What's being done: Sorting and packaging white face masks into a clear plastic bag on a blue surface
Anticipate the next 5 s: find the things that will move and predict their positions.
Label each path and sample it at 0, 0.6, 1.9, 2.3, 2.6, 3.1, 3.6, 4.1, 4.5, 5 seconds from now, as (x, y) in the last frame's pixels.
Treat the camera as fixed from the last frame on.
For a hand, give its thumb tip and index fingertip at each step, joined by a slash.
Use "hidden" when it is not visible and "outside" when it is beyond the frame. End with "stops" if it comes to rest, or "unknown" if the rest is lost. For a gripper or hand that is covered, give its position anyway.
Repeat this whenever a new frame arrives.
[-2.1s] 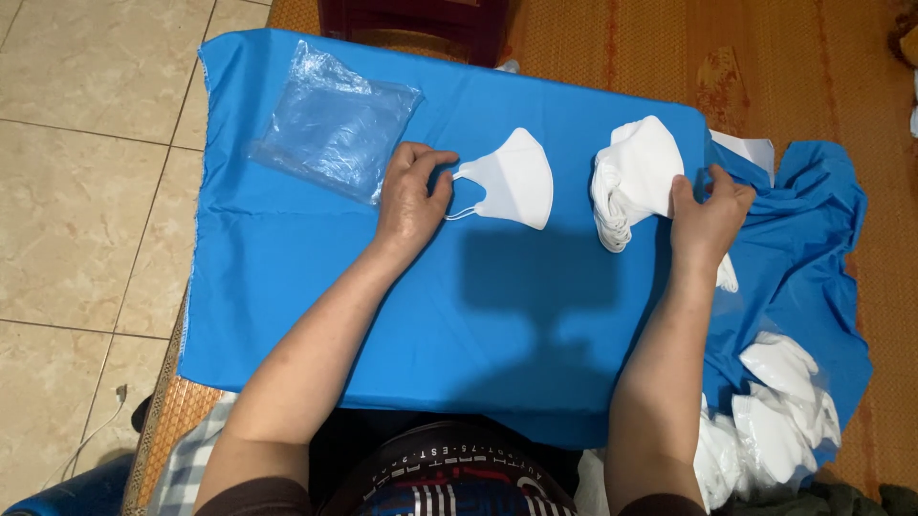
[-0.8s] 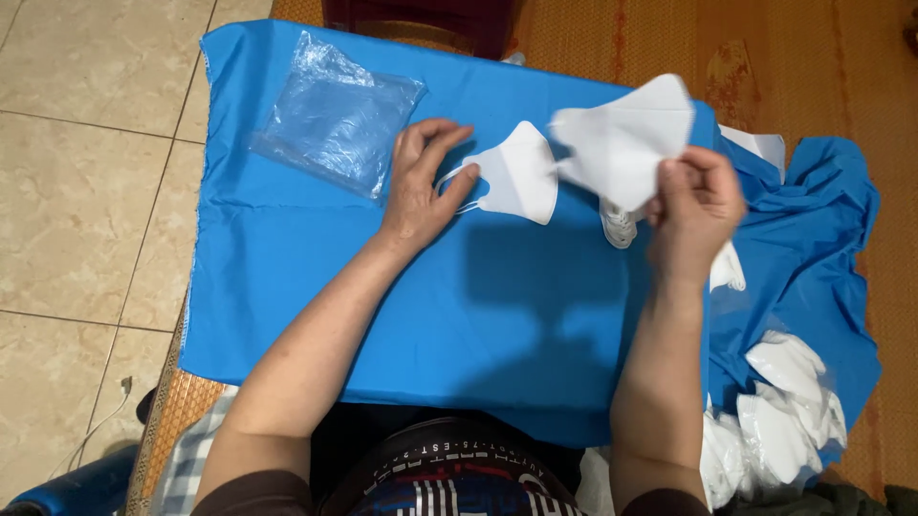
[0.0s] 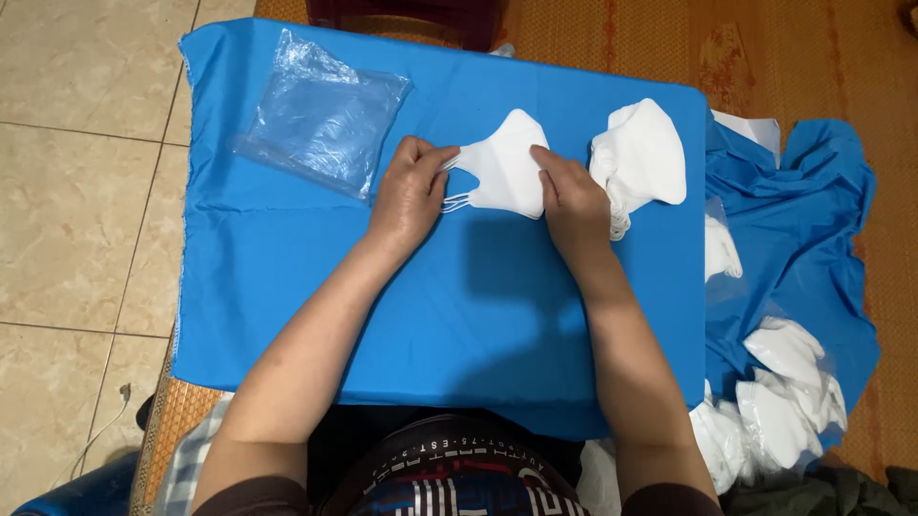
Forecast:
white face mask: (648, 152) (648, 152) (641, 152) (640, 152) (641, 154) (648, 148) (591, 160) (516, 158) (509, 166) (513, 168)
left hand: (441, 173)/(456, 149) (447, 172)/(449, 150) (443, 165)/(448, 147) (444, 166)/(448, 148) (443, 165)/(449, 149) (440, 162)/(449, 148) (480, 185)/(460, 110) (443, 163)/(452, 132) (436, 174)/(448, 155) (450, 179)/(449, 155)
right hand: (546, 171)/(536, 146) (582, 155)/(576, 141) (657, 169)/(685, 157) (657, 167)/(684, 156) (656, 169)/(691, 152) (676, 164)/(691, 155) (624, 165)/(645, 157) (553, 167)/(561, 141) (544, 170)/(536, 153) (580, 160)/(575, 139)

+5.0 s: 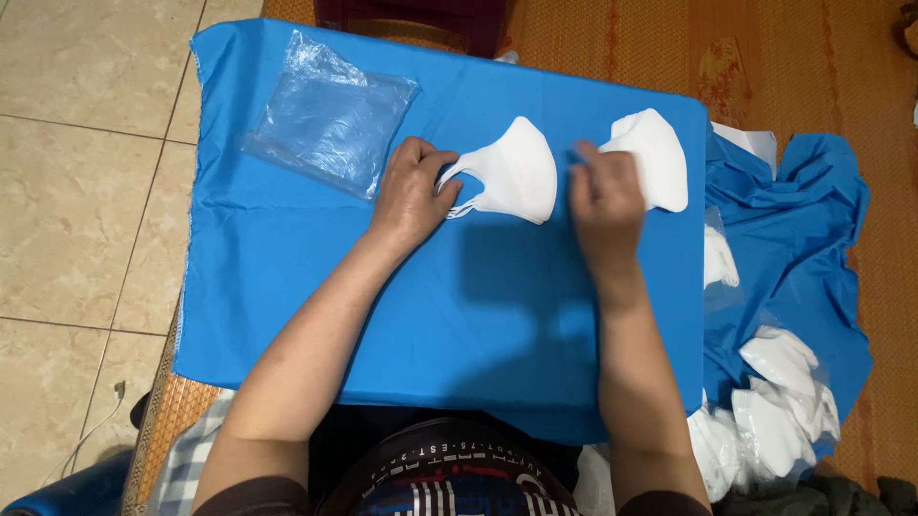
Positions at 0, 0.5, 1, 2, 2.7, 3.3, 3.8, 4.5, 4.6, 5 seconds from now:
white face mask: (654, 156) (654, 156) (647, 160) (639, 140) (519, 168) (516, 171) (518, 171) (518, 171) (518, 171) hidden
white face mask: hidden hidden hidden hidden (650, 160) (650, 160) (650, 160) (647, 154) (651, 150) (551, 163)
left hand: (454, 183)/(454, 159) (461, 176)/(455, 157) (457, 174)/(454, 157) (468, 170)/(453, 132) (454, 175)/(464, 150) (445, 181)/(456, 160) (460, 166)/(454, 148) (454, 164)/(452, 149) (454, 162)/(451, 146) (497, 196)/(470, 115)
right hand: (583, 166)/(579, 146) (658, 175)/(695, 162) (657, 176)/(691, 162) (674, 159)/(675, 157) (554, 181)/(558, 146) (548, 188)/(542, 167) (658, 178)/(698, 150) (663, 176)/(686, 162) (682, 163)/(687, 164) (596, 175)/(591, 172)

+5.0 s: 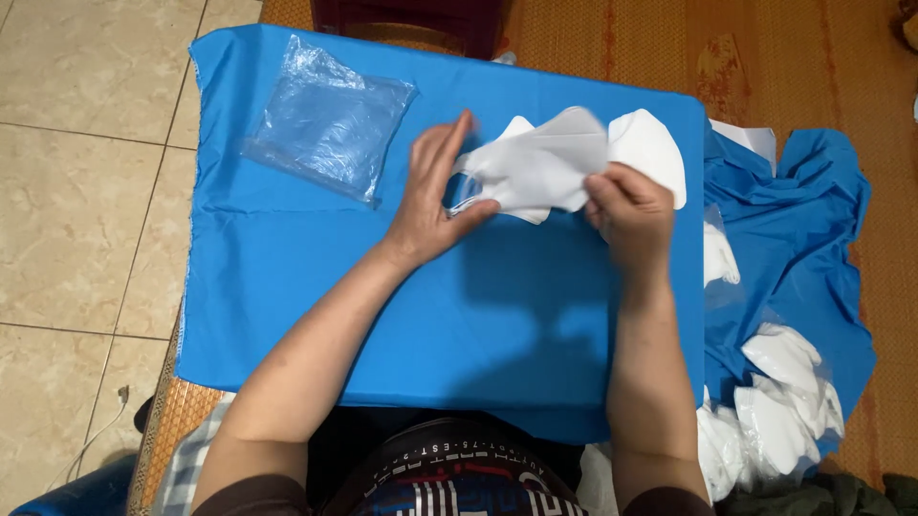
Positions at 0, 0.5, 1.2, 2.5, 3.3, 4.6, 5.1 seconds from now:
white face mask: (548, 162) (523, 157) (516, 170) (519, 171) hidden hidden hidden
white face mask: (648, 149) (648, 149) (648, 149) (656, 145) (524, 161) (517, 169) (517, 169)
left hand: (494, 196)/(466, 115) (447, 163)/(452, 132) (441, 179)/(453, 161) (454, 161)/(451, 145) (453, 167)/(458, 136) (462, 169)/(453, 147) (461, 168)/(453, 149)
right hand: (593, 174)/(588, 171) (562, 172)/(572, 137) (549, 184)/(539, 165) (693, 156)/(696, 158) (563, 171)/(573, 140) (660, 172)/(706, 142) (652, 179)/(687, 161)

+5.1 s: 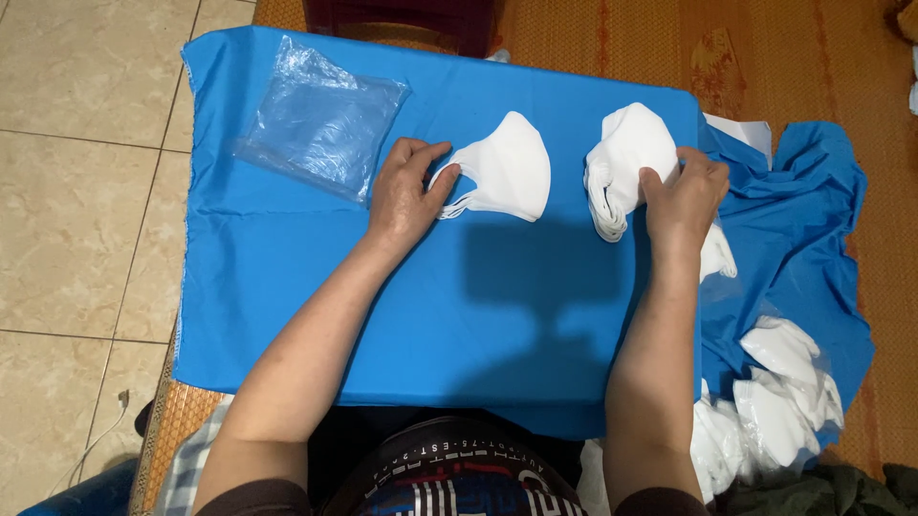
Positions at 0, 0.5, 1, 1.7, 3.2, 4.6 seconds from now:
white face mask: (637, 152) (637, 152) (545, 160) (509, 164) stops
left hand: (454, 167)/(446, 147) (454, 167)/(446, 146) (484, 189)/(463, 116) (448, 175)/(450, 145) (595, 332)/(613, 314) (436, 153)/(451, 144)
right hand: (647, 173)/(681, 154) (650, 174)/(679, 152) (587, 186)/(591, 171) (550, 176)/(543, 151) (342, 432)/(313, 410) (656, 174)/(679, 145)

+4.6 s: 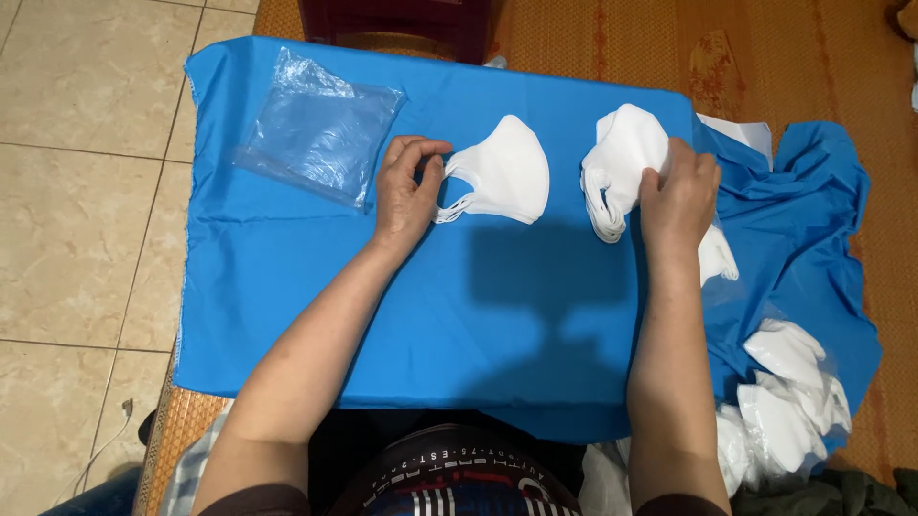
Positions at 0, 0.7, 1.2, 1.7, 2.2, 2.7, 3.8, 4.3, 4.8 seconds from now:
white face mask: (633, 152) (631, 153) (601, 151) (515, 160) (505, 171) stops
left hand: (433, 158)/(448, 148) (438, 157)/(450, 146) (463, 172)/(449, 120) (440, 164)/(442, 133) (434, 183)/(448, 161) (451, 170)/(443, 141) (441, 163)/(440, 139) stops
right hand: (653, 176)/(675, 146) (669, 169)/(673, 149) (639, 168)/(651, 161) (556, 178)/(558, 152) (547, 185)/(529, 169) (593, 169)/(594, 141) (683, 168)/(686, 165) (675, 174)/(680, 149) (666, 181)/(671, 153)

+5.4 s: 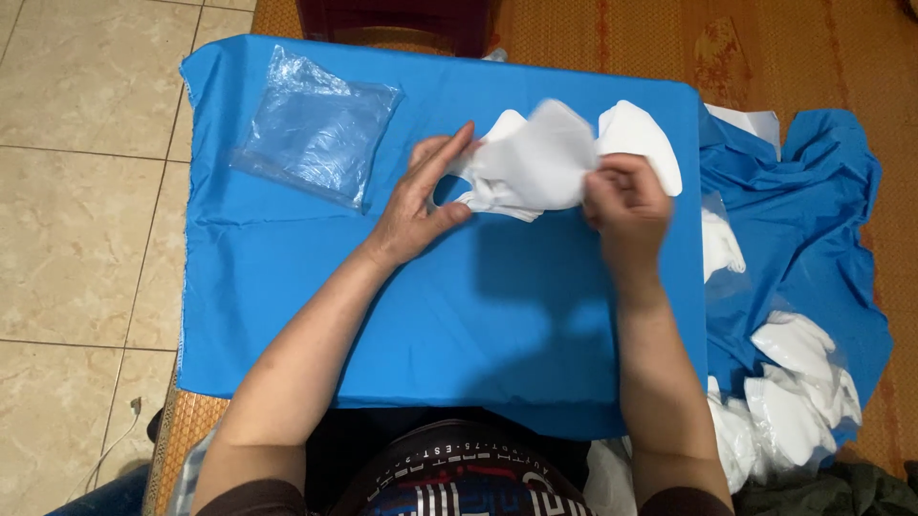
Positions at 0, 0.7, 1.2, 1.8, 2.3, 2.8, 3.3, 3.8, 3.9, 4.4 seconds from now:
white face mask: (542, 159) (508, 163) (509, 166) (509, 166) (509, 166) (509, 166) (509, 166) hidden hidden hidden
white face mask: (641, 140) (641, 140) (641, 140) (641, 140) (636, 148) (634, 152) (600, 140) (520, 144) (514, 151) (505, 164)
left hand: (472, 204)/(465, 127) (444, 179)/(448, 150) (448, 180)/(444, 150) (441, 162)/(438, 146) (441, 161)/(440, 148) (440, 163)/(440, 149) (463, 180)/(440, 113) (450, 166)/(442, 118) (444, 164)/(441, 122) (442, 182)/(450, 157)
right hand: (592, 176)/(600, 165) (546, 178)/(532, 160) (564, 173)/(552, 169) (658, 174)/(681, 156) (659, 175)/(685, 148) (662, 174)/(677, 160) (650, 163)/(659, 160) (566, 178)/(585, 137) (563, 179)/(573, 145) (543, 191)/(529, 174)

